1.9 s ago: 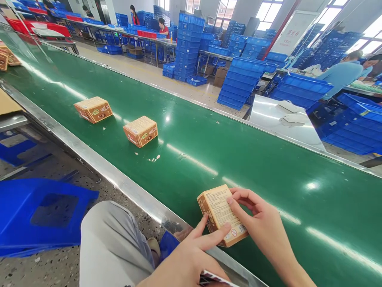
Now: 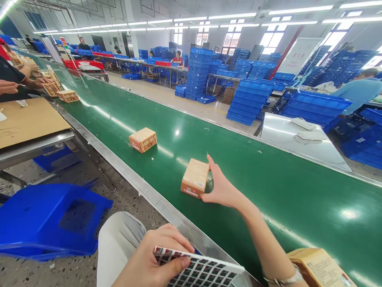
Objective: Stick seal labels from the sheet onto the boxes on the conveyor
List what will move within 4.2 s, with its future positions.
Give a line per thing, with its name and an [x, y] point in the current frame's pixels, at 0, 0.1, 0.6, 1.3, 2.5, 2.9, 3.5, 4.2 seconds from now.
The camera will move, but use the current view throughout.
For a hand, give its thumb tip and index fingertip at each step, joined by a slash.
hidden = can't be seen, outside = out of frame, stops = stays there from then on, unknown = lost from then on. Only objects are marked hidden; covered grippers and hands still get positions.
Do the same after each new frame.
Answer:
sheet of seal labels: [200, 269] [204, 272] [215, 264] [230, 284] [205, 257] [185, 207] [227, 271] [217, 274]
tan printed box: [195, 177] [202, 194] [221, 205] [243, 216] [323, 261] stops
tan printed box: [143, 140] [143, 140] [143, 140] [143, 140] [143, 140] [193, 161] [223, 200] [246, 205]
small holographic seal label: hidden hidden [232, 198] hidden [308, 247] stops
small holographic seal label: hidden hidden hidden hidden hidden hidden [228, 197] [242, 207]
left hand: [195, 259]/[198, 270] [197, 263]/[201, 271] [204, 253]/[214, 255] [228, 281]/[240, 285] [198, 223]/[190, 241] [187, 176]/[185, 181] [222, 255]/[224, 268] [226, 286]/[230, 282]
right hand: [201, 196]/[207, 156] [214, 216]/[212, 167] [235, 194]/[230, 199] [249, 209]/[249, 219] [246, 240]/[235, 242] [253, 232]/[246, 227] [233, 194]/[228, 199] [247, 202]/[242, 211]

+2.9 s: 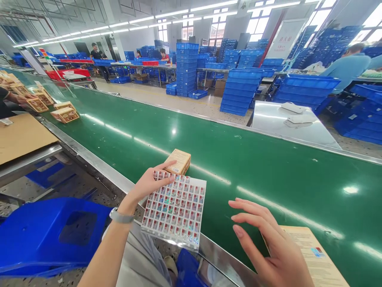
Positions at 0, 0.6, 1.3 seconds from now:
sheet of seal labels: [175, 210] [218, 269] [208, 274]
tan printed box: [178, 162] [202, 201] [222, 205]
small holographic seal label: hidden [217, 194] [231, 202]
left hand: [176, 178]/[175, 182] [212, 254]/[215, 266] [216, 285]/[220, 280]
right hand: [240, 228]/[232, 223] [220, 191]/[218, 196] [235, 197]/[232, 206]

